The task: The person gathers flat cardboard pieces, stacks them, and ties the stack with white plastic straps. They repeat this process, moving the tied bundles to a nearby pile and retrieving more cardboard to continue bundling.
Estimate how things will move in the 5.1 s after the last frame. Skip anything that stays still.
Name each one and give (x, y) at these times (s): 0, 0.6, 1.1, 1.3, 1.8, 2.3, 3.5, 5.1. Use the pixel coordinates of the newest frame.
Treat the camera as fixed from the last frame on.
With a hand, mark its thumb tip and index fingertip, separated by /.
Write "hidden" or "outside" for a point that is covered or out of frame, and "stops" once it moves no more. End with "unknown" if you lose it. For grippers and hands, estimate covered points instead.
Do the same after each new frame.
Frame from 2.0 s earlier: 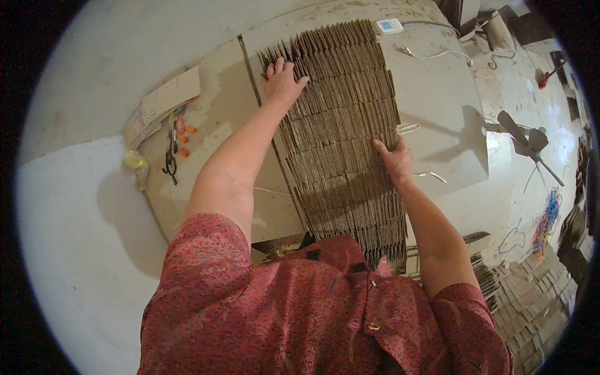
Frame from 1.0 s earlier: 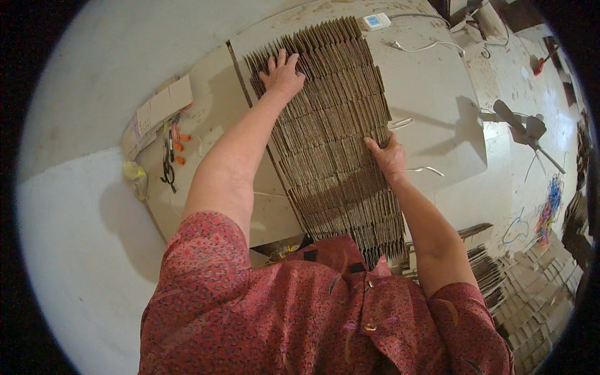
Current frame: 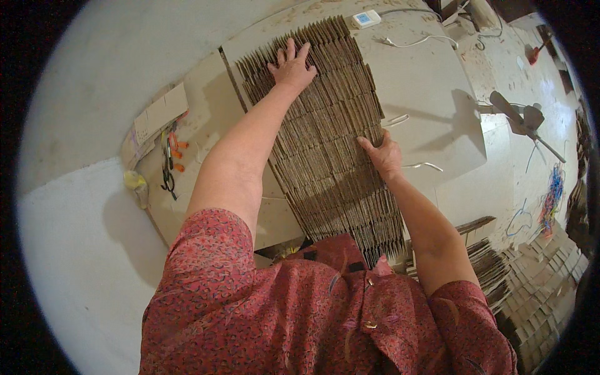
stack of brown cardboard dividers: (325, 143) (327, 143) (328, 143) (327, 143) (329, 143) (313, 150) (331, 145) (330, 141)
long flat slotted cardboard piece: hidden hidden hidden hidden hidden hidden (373, 102) (439, 162)
left hand: (312, 67)/(305, 47) (321, 61)/(314, 42) (328, 58)/(319, 42) (328, 58)/(326, 40) (338, 58)/(328, 39) (335, 65)/(321, 45) unknown
right hand: (360, 140)/(381, 133) (360, 140)/(382, 132) (360, 140)/(380, 135) (358, 140)/(381, 133) (359, 141)/(380, 135) (350, 145)/(367, 143) (372, 136)/(380, 131) (353, 175)/(376, 150)

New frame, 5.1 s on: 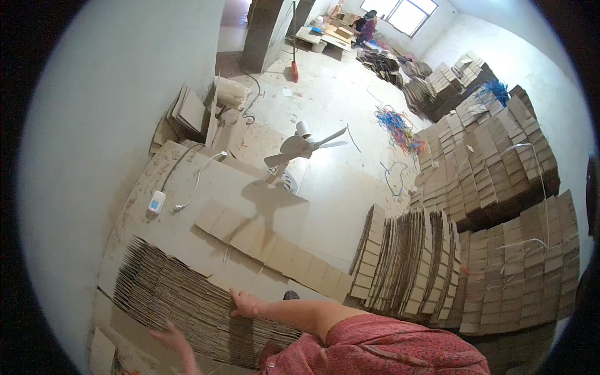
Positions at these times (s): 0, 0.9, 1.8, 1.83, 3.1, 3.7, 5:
left hand: (164, 321)/(146, 327) (195, 323)/(194, 338) (194, 323)/(198, 336) (194, 323)/(198, 336) (194, 323)/(195, 336) (194, 323)/(199, 338) (201, 325)/(200, 337)

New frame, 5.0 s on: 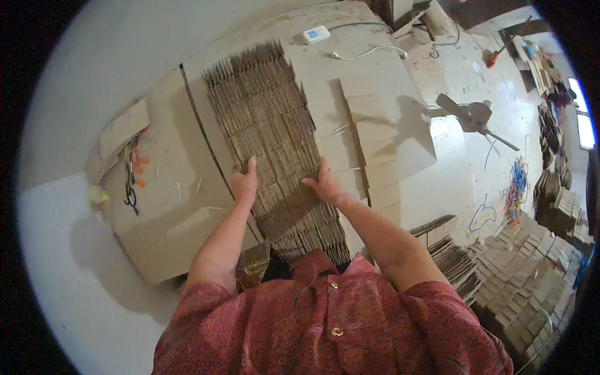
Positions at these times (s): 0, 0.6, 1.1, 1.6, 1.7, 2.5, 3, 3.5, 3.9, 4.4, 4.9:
stack of brown cardboard dividers: (275, 155) (289, 155) (279, 147) stops
left hand: (256, 161)/(241, 170) (268, 163)/(255, 172) (253, 169)/(248, 168) (303, 146)/(302, 126) (313, 144)/(315, 126) (315, 149)/(315, 139) (315, 148)/(314, 140) (315, 148)/(313, 142) (315, 148)/(315, 140) (314, 148)/(313, 140) (321, 145)/(322, 135)
right hand: (304, 180)/(325, 157) (317, 175)/(329, 156) (307, 173)/(321, 161) (305, 172)/(322, 158) (304, 173)/(321, 159) (302, 174)/(319, 160) (303, 174)/(318, 160) (303, 173)/(318, 159) (302, 174)/(318, 160) (302, 173)/(317, 161) (307, 176)/(320, 163)

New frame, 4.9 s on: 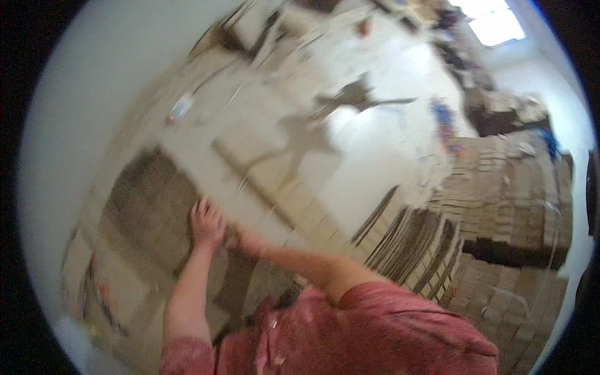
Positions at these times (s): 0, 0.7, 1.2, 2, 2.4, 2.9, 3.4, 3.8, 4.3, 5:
stack of brown cardboard dividers: (192, 239) (197, 243) (194, 241) (192, 242) (194, 245) (203, 237) (184, 260) (193, 251) (191, 254) (193, 250)
white plastic strap: (242, 184) (240, 196) (225, 188) (210, 188) (194, 209) (192, 250) (190, 244) (193, 240) (199, 232) (189, 246)
left hand: (222, 217)/(218, 208) (223, 222)/(221, 216) (221, 223)/(219, 218) (226, 222)/(223, 215) (228, 219)/(225, 211) (234, 211)/(229, 200) (205, 284)/(196, 281) (193, 278)/(187, 274) (180, 270)/(182, 273) (168, 283)/(174, 287)
right hand: (231, 245)/(236, 227) (241, 197)/(248, 202) (226, 186)/(228, 186) (207, 186)/(206, 189) (190, 213)/(191, 214) (184, 273)/(182, 271) (173, 280)/(171, 277) (175, 268)/(173, 269) (168, 263)/(169, 263) (173, 266)/(169, 267)

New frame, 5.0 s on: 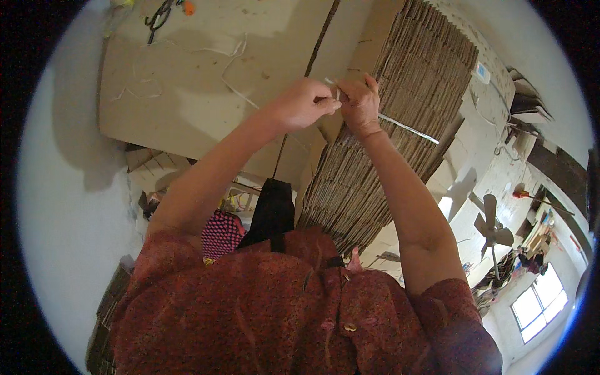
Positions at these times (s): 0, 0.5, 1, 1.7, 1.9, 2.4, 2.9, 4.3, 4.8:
stack of brown cardboard dividers: (382, 127) (384, 128) (383, 127) (388, 130) (388, 129) (391, 124) (386, 125) (392, 128) (396, 121)
white plastic strap: (384, 118) (385, 118) (385, 117) (392, 119) (407, 127) (405, 120) (404, 121) (417, 129) (411, 123)
left hand: (338, 102)/(328, 109) (323, 90)/(321, 91) (329, 89)/(342, 81) (328, 88)/(327, 92) (326, 86)/(330, 96) (337, 65)/(336, 74) (335, 80)/(329, 80) (340, 63)/(344, 68) (363, 79)/(365, 79)
right hand: (339, 92)/(336, 86) (335, 90)/(336, 88) (343, 95)/(336, 89) (353, 100)/(350, 87) (372, 99)/(375, 96) (380, 79)/(373, 93) (387, 85)/(379, 102) (400, 103)/(394, 121) (368, 96)/(369, 104)

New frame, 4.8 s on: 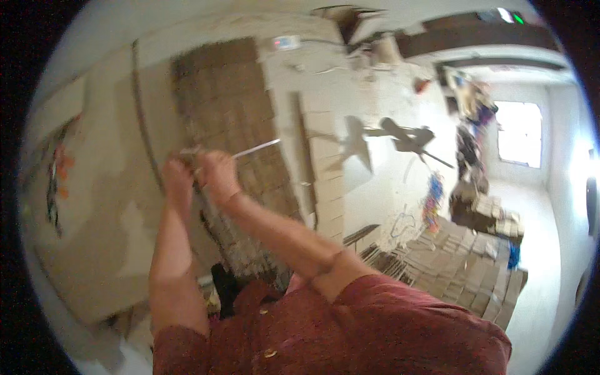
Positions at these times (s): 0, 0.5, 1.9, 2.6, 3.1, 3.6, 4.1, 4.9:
stack of brown cardboard dividers: (236, 159) (237, 156) (238, 174) (238, 174) (238, 174) (238, 174) (229, 182) (233, 182)
white plastic strap: (242, 154) (239, 155) (247, 151) (240, 153) (238, 154) (226, 157) stops
white plastic strap: (306, 184) (306, 184) (306, 184) (306, 184) (306, 184) (306, 184) (287, 189) (279, 208)
left hand: (191, 153)/(193, 151) (189, 165)/(189, 174) (187, 173)/(189, 173) (189, 171)/(192, 165) (192, 168)/(188, 166) (225, 188)/(225, 183) (290, 230)/(292, 219) (297, 234)/(296, 225)
right hand: (200, 165)/(205, 170) (186, 144)/(193, 150) (197, 172)/(194, 174) (194, 166)/(195, 163) (209, 177)/(211, 175) (315, 199)/(311, 202) (283, 184)/(283, 186) (276, 204)/(275, 206)

